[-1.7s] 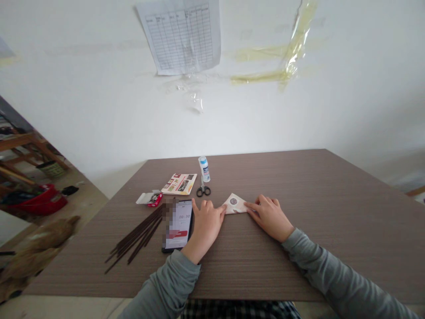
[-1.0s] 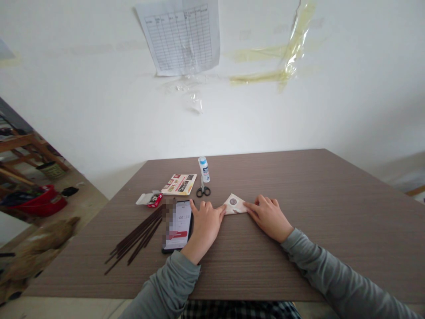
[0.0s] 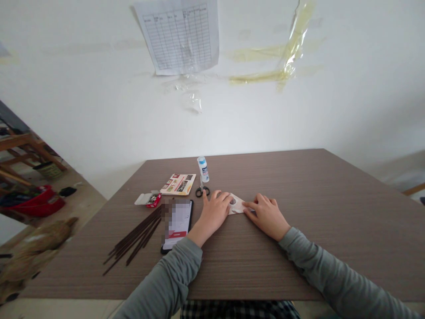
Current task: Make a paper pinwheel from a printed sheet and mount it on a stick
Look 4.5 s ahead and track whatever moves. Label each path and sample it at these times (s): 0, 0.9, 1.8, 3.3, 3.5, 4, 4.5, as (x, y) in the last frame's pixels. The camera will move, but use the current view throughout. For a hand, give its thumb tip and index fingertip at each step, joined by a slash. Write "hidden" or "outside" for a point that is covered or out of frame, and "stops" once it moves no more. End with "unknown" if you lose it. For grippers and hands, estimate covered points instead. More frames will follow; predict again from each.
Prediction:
left hand: (226, 206)/(235, 202) (226, 207)/(236, 202) (226, 206)/(235, 200) (234, 211)/(237, 201) (235, 211)/(238, 201) (234, 212)/(238, 201) (226, 212)/(232, 202)

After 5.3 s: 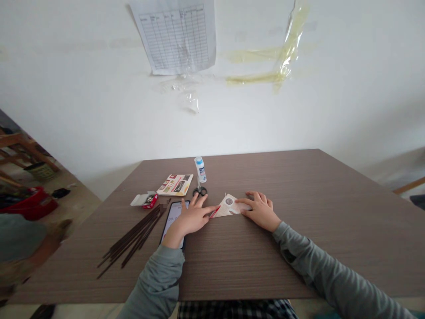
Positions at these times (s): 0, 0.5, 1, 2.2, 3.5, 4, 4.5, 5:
left hand: (205, 217)/(218, 209) (218, 205)/(225, 203) (219, 211)/(225, 204) (221, 217)/(222, 204) (222, 214)/(231, 211) (228, 213)/(230, 211) (225, 215)/(230, 209) (218, 217)/(225, 208)

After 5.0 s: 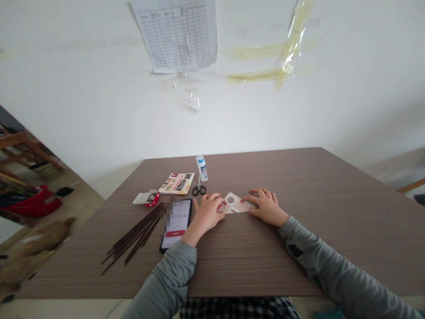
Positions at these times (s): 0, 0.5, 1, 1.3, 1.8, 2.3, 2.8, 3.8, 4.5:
left hand: (220, 215)/(227, 206) (212, 216)/(224, 206) (208, 217)/(221, 206) (208, 217)/(222, 207) (223, 209)/(225, 210) (230, 212)/(227, 202) (224, 213)/(225, 204) (211, 214)/(219, 208) (208, 215)/(218, 208)
right hand: (249, 210)/(239, 202) (254, 210)/(240, 202) (256, 209)/(241, 202) (256, 207)/(241, 201) (240, 209)/(239, 202) (236, 210)/(239, 201) (240, 210)/(238, 202) (252, 209)/(241, 202) (257, 208)/(242, 203)

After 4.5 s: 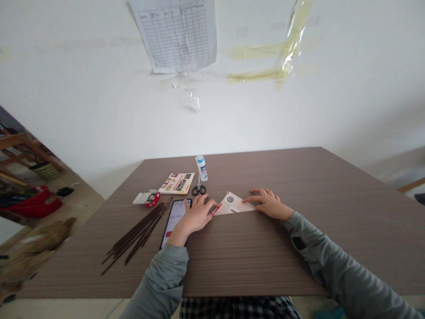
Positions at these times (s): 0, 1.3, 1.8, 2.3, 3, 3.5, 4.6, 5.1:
square printed paper sheet: (232, 205) (233, 205) (233, 205) (235, 204) (235, 205) (236, 205) (235, 211) (238, 221)
left hand: (207, 215)/(217, 208) (217, 212)/(221, 206) (216, 212)/(221, 206) (216, 212)/(221, 204) (216, 212)/(222, 208) (218, 215)/(223, 209) (219, 206)/(222, 213) (224, 223)/(223, 216)
right hand: (256, 208)/(241, 203) (248, 206)/(242, 202) (248, 207)/(241, 202) (250, 205)/(242, 200) (248, 200)/(245, 202) (248, 201)/(246, 202) (241, 205)/(250, 212) (243, 216)/(245, 213)

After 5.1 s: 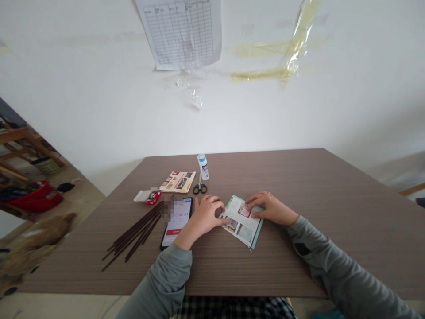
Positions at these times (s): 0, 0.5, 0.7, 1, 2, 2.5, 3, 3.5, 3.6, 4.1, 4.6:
square printed paper sheet: (240, 221) (235, 209) stops
black-handled scissors: (200, 186) (200, 186) (200, 186) (200, 186) (200, 186) (201, 184) (203, 188) (224, 198) (229, 199) (234, 205) (236, 206)
left hand: (226, 222)/(226, 215) (224, 214)/(224, 202) (224, 213)/(225, 202) (223, 213)/(225, 202) (205, 197)/(210, 193) (198, 193)/(199, 195) (199, 196)/(201, 201) (219, 208)/(223, 214) (223, 210)/(228, 216) (231, 219)/(234, 221) (230, 219)/(233, 208)
right hand: (246, 215)/(247, 212) (247, 211)/(237, 202) (249, 205)/(239, 201) (251, 205)/(241, 203) (250, 201)/(244, 199) (251, 199)/(246, 198) (252, 198)/(246, 198) (252, 199)/(246, 199) (253, 199)/(246, 199) (250, 200)/(243, 199) (243, 205)/(243, 208)

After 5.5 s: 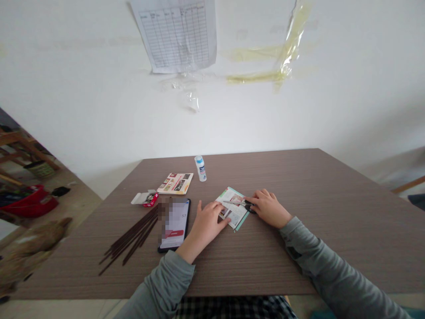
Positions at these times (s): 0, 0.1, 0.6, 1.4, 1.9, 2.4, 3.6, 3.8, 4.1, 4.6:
square printed paper sheet: (233, 208) (233, 207) (232, 207) (231, 199) (234, 201) (236, 193) (222, 175) (220, 175) (220, 176) (224, 179)
black-handled scissors: (243, 205) (243, 205) (248, 205) (252, 188) (251, 195) (256, 190) (253, 195) (247, 204) (243, 209) (240, 213)
left hand: (225, 219)/(228, 215) (225, 219)/(228, 214) (224, 218)/(226, 214) (218, 210)/(225, 207) (220, 211)/(227, 208) (218, 207)/(219, 206) (224, 190)/(221, 194) (223, 188)/(221, 191) (223, 190)/(220, 194) (226, 192)/(219, 193)
right hand: (251, 205)/(241, 200) (251, 205)/(241, 201) (253, 208)/(249, 208) (255, 196)/(248, 186) (251, 201)/(247, 187) (251, 197)/(250, 185) (246, 199)/(247, 194) (240, 210)/(239, 205) (238, 210)/(238, 213) (232, 222)/(235, 216)

